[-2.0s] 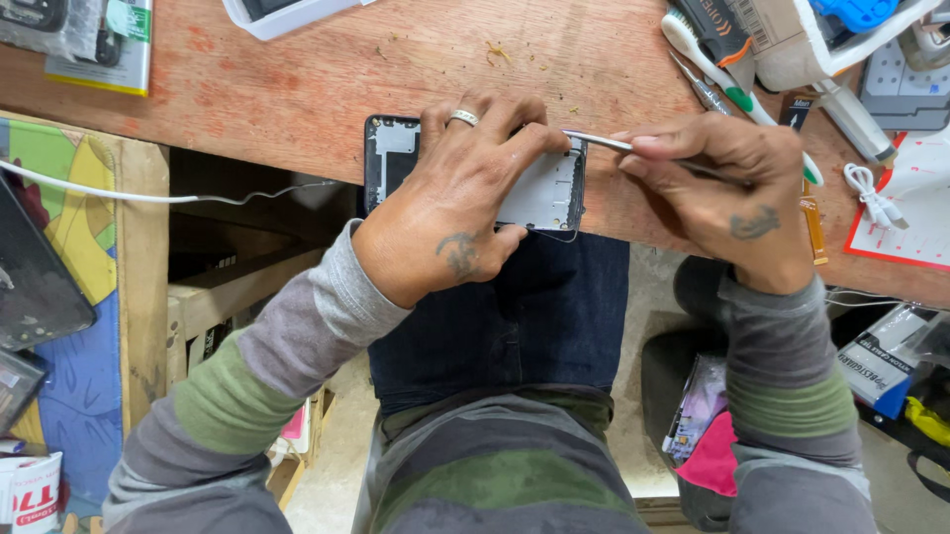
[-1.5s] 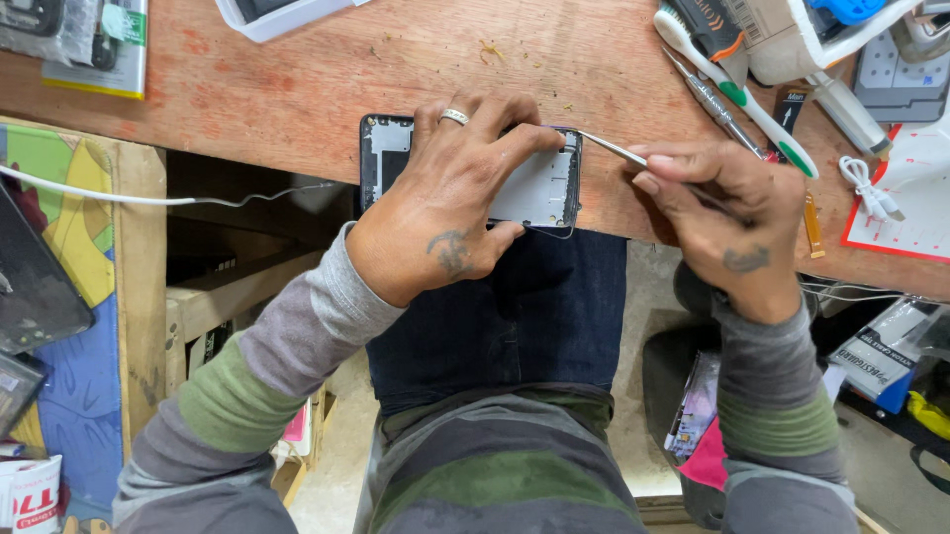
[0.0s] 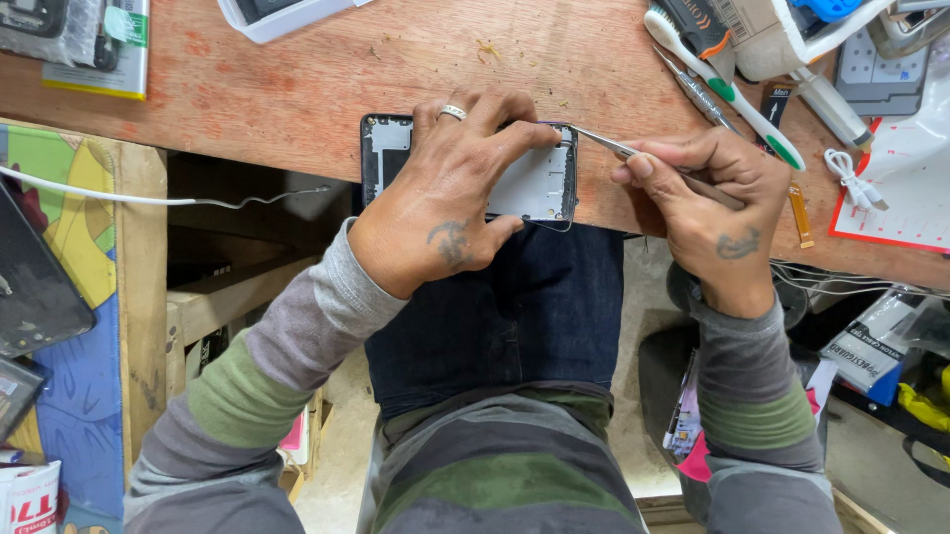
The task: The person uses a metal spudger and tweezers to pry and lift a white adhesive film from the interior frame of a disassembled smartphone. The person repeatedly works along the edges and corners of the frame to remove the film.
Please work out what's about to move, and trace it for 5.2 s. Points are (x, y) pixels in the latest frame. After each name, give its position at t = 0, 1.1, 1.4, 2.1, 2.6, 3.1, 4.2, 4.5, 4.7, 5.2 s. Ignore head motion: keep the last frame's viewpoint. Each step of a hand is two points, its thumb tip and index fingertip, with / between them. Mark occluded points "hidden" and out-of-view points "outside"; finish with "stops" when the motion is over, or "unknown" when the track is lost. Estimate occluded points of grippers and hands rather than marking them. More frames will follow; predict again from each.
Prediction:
slim metal tweezers: (656, 165) (662, 149) (628, 152) (654, 154) (635, 172) (630, 176) (635, 175) (615, 166) (624, 167) (635, 173)
left hand: (507, 227)/(552, 135) (514, 232)/(560, 140) (511, 225)/(561, 135) (507, 225)/(556, 134) (583, 246)/(556, 129) (564, 227)/(555, 141) (558, 238)/(550, 151) stops
right hand: (641, 157)/(648, 157) (642, 138)/(651, 141) (611, 149)/(620, 140) (629, 164)/(641, 145) (631, 180)/(622, 155) (630, 187)/(634, 157) (621, 186)/(626, 170) (598, 188)/(597, 158) (610, 184)/(612, 160) (613, 180)/(628, 168)

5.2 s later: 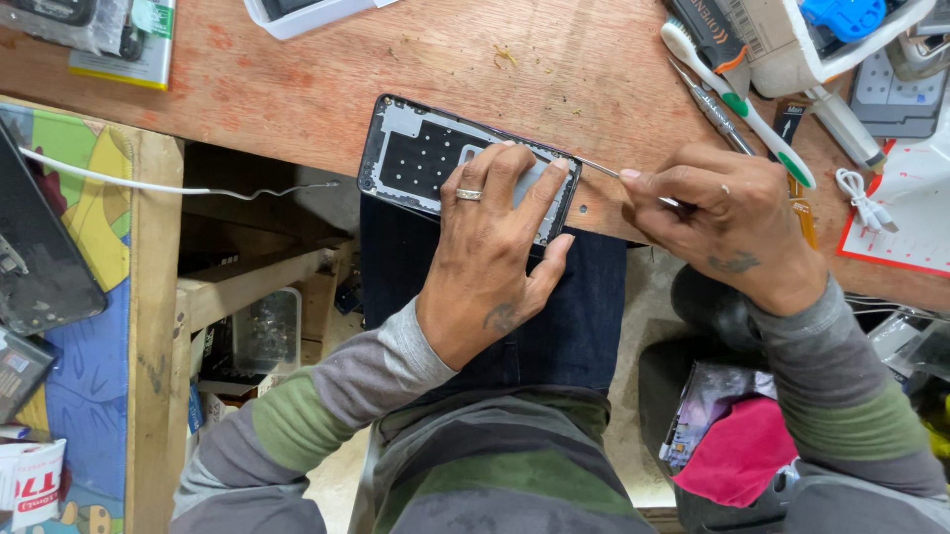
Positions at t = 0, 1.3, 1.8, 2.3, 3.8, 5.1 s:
right hand: (623, 195)/(639, 184) (617, 200)/(635, 177) (613, 191)/(621, 169) (631, 201)/(633, 174) (624, 198)/(610, 165) (620, 199)/(609, 172)

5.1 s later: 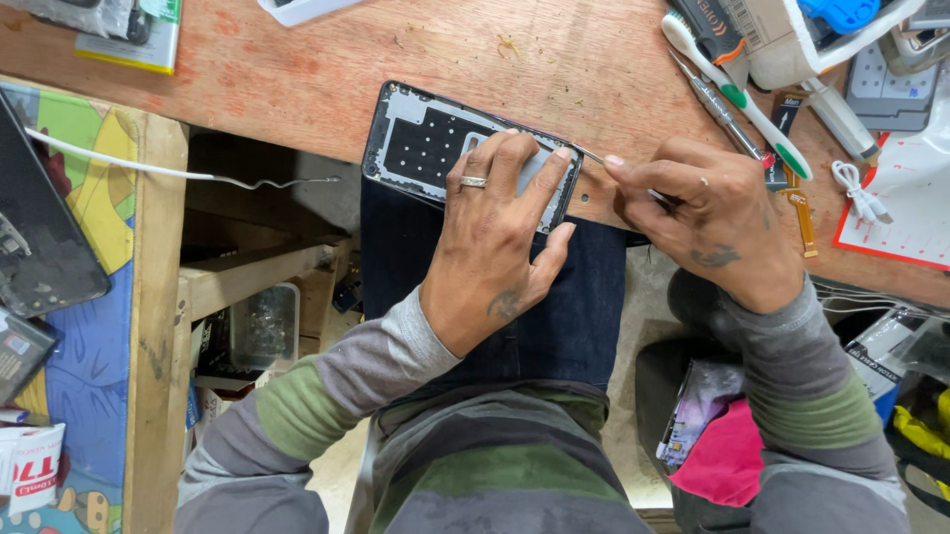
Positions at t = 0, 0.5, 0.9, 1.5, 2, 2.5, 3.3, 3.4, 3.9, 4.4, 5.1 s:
slim metal tweezers: (638, 179) (635, 181) (637, 180) (619, 175) (632, 173) (639, 176) (643, 178) (648, 172) (655, 206) (667, 147) (598, 108)
left hand: (565, 236)/(564, 151) (566, 236)/(565, 151) (565, 236)/(564, 151) (565, 236)/(564, 151) (567, 233)/(565, 149) (566, 233)/(565, 149) (563, 230)/(562, 146) (565, 233)/(564, 149) (582, 183)/(583, 179) (599, 343)/(560, 295) (554, 228)/(532, 142)
right hand: (622, 191)/(612, 164) (613, 188)/(610, 164) (621, 185)/(616, 159) (600, 186)/(592, 153) (612, 190)/(607, 157) (615, 190)/(610, 157) (624, 186)/(624, 158) (645, 179)/(627, 150) (645, 215)/(628, 184) (638, 148)/(644, 143) (548, 126)/(585, 122)

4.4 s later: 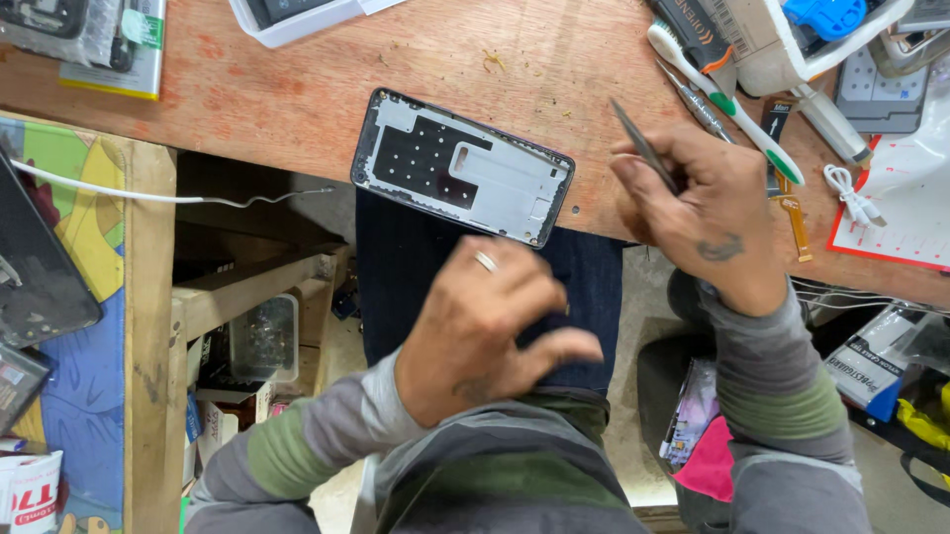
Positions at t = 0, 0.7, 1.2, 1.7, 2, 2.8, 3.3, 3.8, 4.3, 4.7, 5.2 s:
slim metal tweezers: (653, 157) (582, 122) (610, 180) (599, 179) (594, 175) (591, 172) (575, 161) (580, 169) stops
left hand: (588, 356)/(549, 309) (543, 240)/(517, 157) (545, 242)/(509, 136) (543, 241)/(507, 137) (542, 239)/(505, 137) (543, 236)/(496, 130) (545, 238)/(495, 131) (543, 234)/(492, 126) stops
right hand: (624, 159)/(631, 154) (533, 141)/(570, 135) (601, 185)/(589, 156) (592, 192)/(576, 159) (597, 185)/(577, 156) (579, 186)/(558, 153) (564, 186)/(540, 149) (574, 181)/(556, 148) (570, 188)/(552, 152) (555, 179)/(535, 152) (563, 182)/(548, 153)

